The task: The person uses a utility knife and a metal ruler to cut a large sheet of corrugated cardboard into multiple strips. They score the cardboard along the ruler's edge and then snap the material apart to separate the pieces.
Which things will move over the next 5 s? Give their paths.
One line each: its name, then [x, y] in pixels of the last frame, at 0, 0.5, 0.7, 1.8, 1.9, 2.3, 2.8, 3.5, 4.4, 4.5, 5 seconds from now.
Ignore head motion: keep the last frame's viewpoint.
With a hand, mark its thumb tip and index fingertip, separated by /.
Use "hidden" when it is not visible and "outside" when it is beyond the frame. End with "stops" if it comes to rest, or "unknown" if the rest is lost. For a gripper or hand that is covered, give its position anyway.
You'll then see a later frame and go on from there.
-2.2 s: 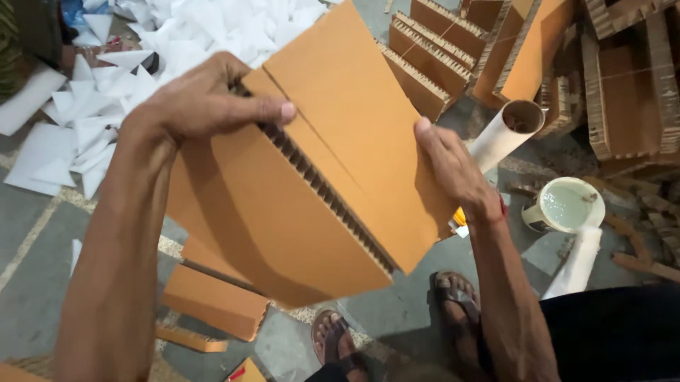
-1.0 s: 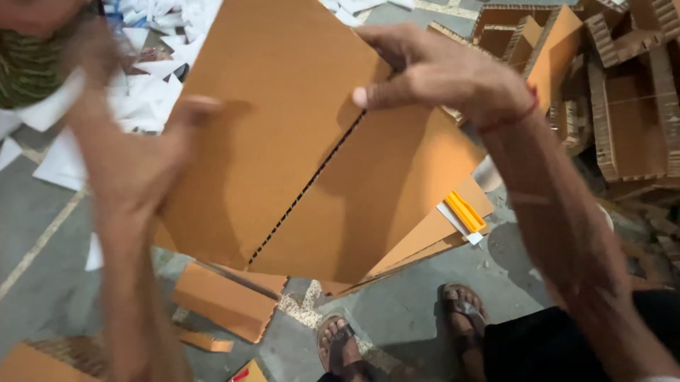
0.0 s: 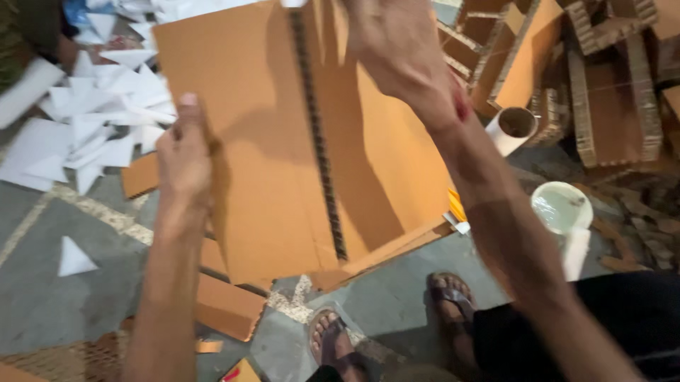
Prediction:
scored honeycomb cardboard sheet: [303, 138] [268, 176] [282, 190] [333, 188] [333, 188] [333, 188] [333, 188] [334, 203] [333, 212] [328, 213] [276, 179]
yellow utility knife: [456, 205] [437, 179] [453, 152] [276, 164] [277, 168] [357, 261] [443, 324] [430, 179] [422, 215] [421, 222] [421, 222]
left hand: [187, 102]/[215, 119] [163, 160]/[172, 167] [193, 183]/[192, 191] [352, 282]/[306, 230] [350, 279]/[305, 228] [348, 284]/[302, 229] [345, 286]/[300, 233] [310, 302]/[274, 252] [314, 320]/[263, 268] [320, 334]/[267, 270] [166, 203]/[143, 189]
right hand: outside [437, 199]/[448, 181] [448, 171]/[455, 164] [302, 168]/[294, 157] [304, 174]/[297, 160] [384, 288]/[373, 262] [456, 343]/[459, 305] [443, 187]/[441, 170] [339, 292]/[344, 267] [334, 289]/[340, 271] [367, 251]/[361, 217]

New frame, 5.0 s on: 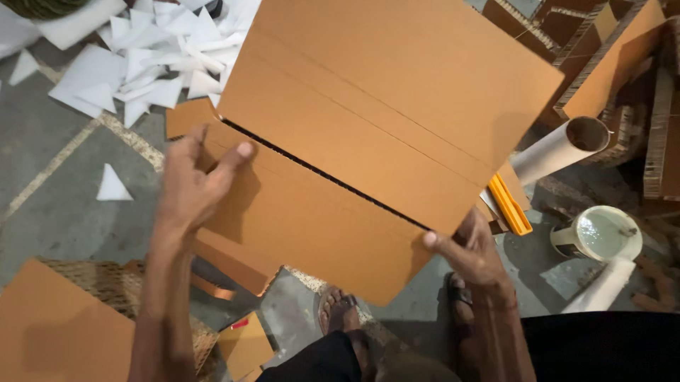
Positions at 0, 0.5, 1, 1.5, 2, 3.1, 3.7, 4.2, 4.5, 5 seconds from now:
scored honeycomb cardboard sheet: [356, 143] [344, 118] [345, 146] [340, 149] [329, 148] [336, 158] [339, 154] [342, 153] [345, 150] [343, 143]
left hand: [250, 146]/[228, 130] [251, 118]/[248, 127] [286, 173]/[277, 146] [317, 202]/[303, 183] [331, 212]/[322, 179] [360, 228]/[340, 186] [355, 218]/[332, 180] [344, 216]/[327, 177] [343, 211]/[324, 170] [335, 193]/[323, 156]
right hand: [426, 235]/[425, 201] [421, 174]/[446, 133] [386, 169]/[421, 125] [311, 167]/[314, 121] [340, 139]/[344, 124] [378, 153]/[378, 145] [393, 170]/[390, 156] [389, 175]/[409, 185] [396, 162]/[402, 170] [397, 186]/[415, 172]

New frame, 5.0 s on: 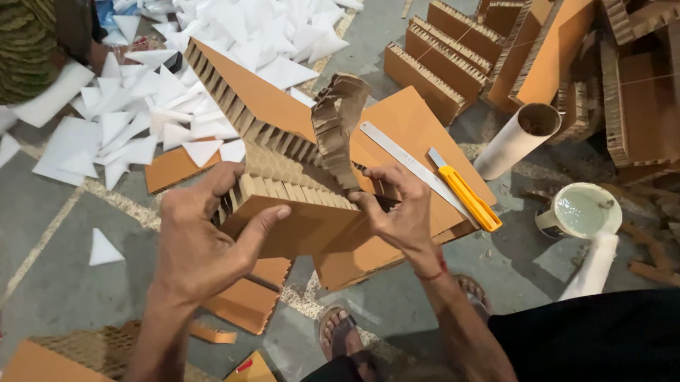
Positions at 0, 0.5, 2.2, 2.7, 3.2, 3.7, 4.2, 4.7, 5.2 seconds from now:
scored honeycomb cardboard sheet: [285, 164] [287, 161] [298, 161] [292, 183] [307, 165] [311, 180] [287, 167] [278, 180] [284, 157]
left hand: [281, 213]/[263, 181] [277, 210]/[259, 176] [263, 219]/[242, 147] [188, 271]/[186, 209] [241, 150]/[219, 145] [260, 147]/[251, 131] [232, 135]/[206, 145] [219, 144]/[184, 166] [233, 196]/[221, 166]
right hand: [357, 192]/[371, 175] [369, 203]/[379, 182] [671, 200]/outside [408, 156]/[396, 153] [427, 165]/[409, 151] [430, 164]/[406, 153] [400, 195]/[389, 192] [388, 182]/[362, 179] [377, 183]/[405, 142]

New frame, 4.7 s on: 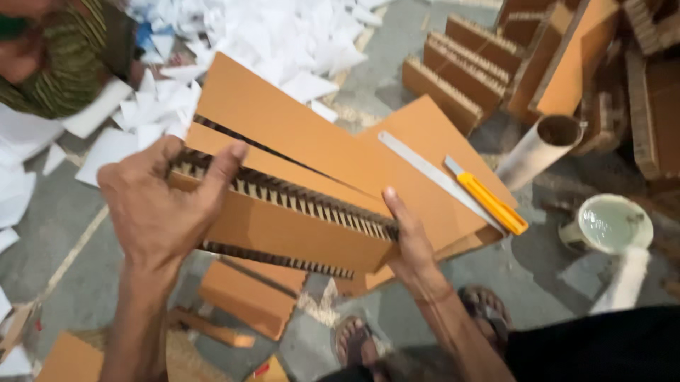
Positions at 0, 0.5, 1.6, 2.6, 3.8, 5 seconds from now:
scored honeycomb cardboard sheet: [287, 186] [287, 164] [287, 171] [311, 182] [297, 198] [295, 208]
left hand: [230, 152]/[199, 171] [239, 201]/[228, 172] [352, 210]/[331, 187] [354, 218]/[337, 196] [333, 225]/[307, 196] [313, 229]/[282, 216]
right hand: [396, 189]/[371, 185] [377, 190]/[406, 151] [342, 132]/[342, 125] [360, 183]/[357, 173] [363, 215]/[359, 197] [374, 226]/[372, 201]

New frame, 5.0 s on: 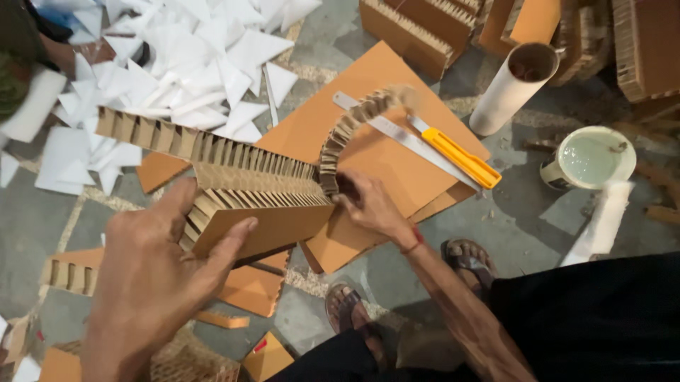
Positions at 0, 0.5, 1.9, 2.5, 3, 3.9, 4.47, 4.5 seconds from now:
scored honeycomb cardboard sheet: [239, 196] [239, 194] [320, 181] [291, 175] [284, 167] [280, 180] stops
left hand: [247, 226]/[208, 217] [233, 242]/[204, 215] [288, 185]/[262, 120] [343, 237]/[315, 169] [339, 231]/[314, 164] [230, 225]/[217, 198] [240, 205]/[190, 178] [241, 204]/[189, 178]
right hand: [341, 196]/[335, 170] [338, 179]/[337, 161] [359, 151]/[369, 123] [321, 144]/[295, 73] [324, 149]/[304, 77] [315, 154]/[287, 88] [315, 162]/[289, 93] [315, 162]/[291, 95]

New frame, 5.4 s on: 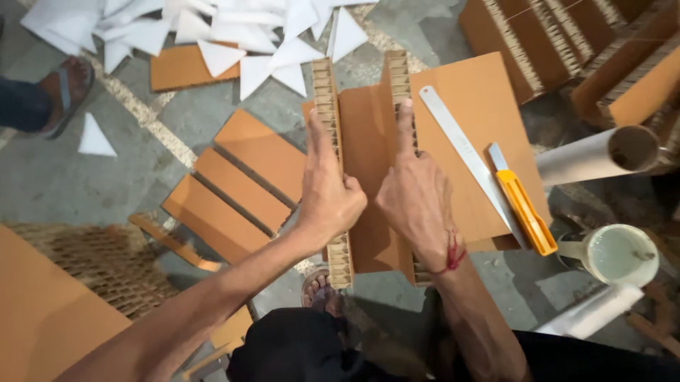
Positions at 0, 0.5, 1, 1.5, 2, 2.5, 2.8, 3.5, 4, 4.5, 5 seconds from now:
scored honeycomb cardboard sheet: [368, 170] [370, 180] [367, 173] [365, 164] [379, 154] [362, 137] [229, 117] [234, 164] stops
yellow utility knife: [524, 206] [524, 206] [524, 206] [524, 206] [524, 206] [524, 206] [524, 206] [524, 206] [531, 178] [559, 222] [549, 232]
metal ruler: [473, 164] [473, 164] [473, 164] [473, 164] [473, 164] [473, 164] [473, 164] [473, 164] [473, 164] [511, 169] [516, 165]
plain cardboard sheet: [446, 154] [446, 154] [446, 154] [446, 154] [446, 154] [446, 154] [446, 154] [446, 154] [431, 156] [427, 159] [427, 162]
left hand: [343, 179]/[309, 112] [348, 182]/[313, 112] [345, 179]/[311, 113] [340, 160]/[307, 96] [342, 151]/[316, 84] [251, 149]/[229, 113] [78, 194]/[63, 162] [295, 213]/[264, 180] [385, 207]/[350, 159] [365, 204]/[342, 160] [360, 201]/[337, 157]
right hand: [395, 175]/[416, 102] [401, 170]/[423, 100] [388, 175]/[432, 104] [390, 171]/[432, 116] [392, 166]/[430, 112] [445, 154]/[460, 113] [312, 60]/[316, 37] [453, 132]/[471, 94] [536, 187]/[544, 171] [516, 233]/[554, 207] [507, 251]/[570, 202]

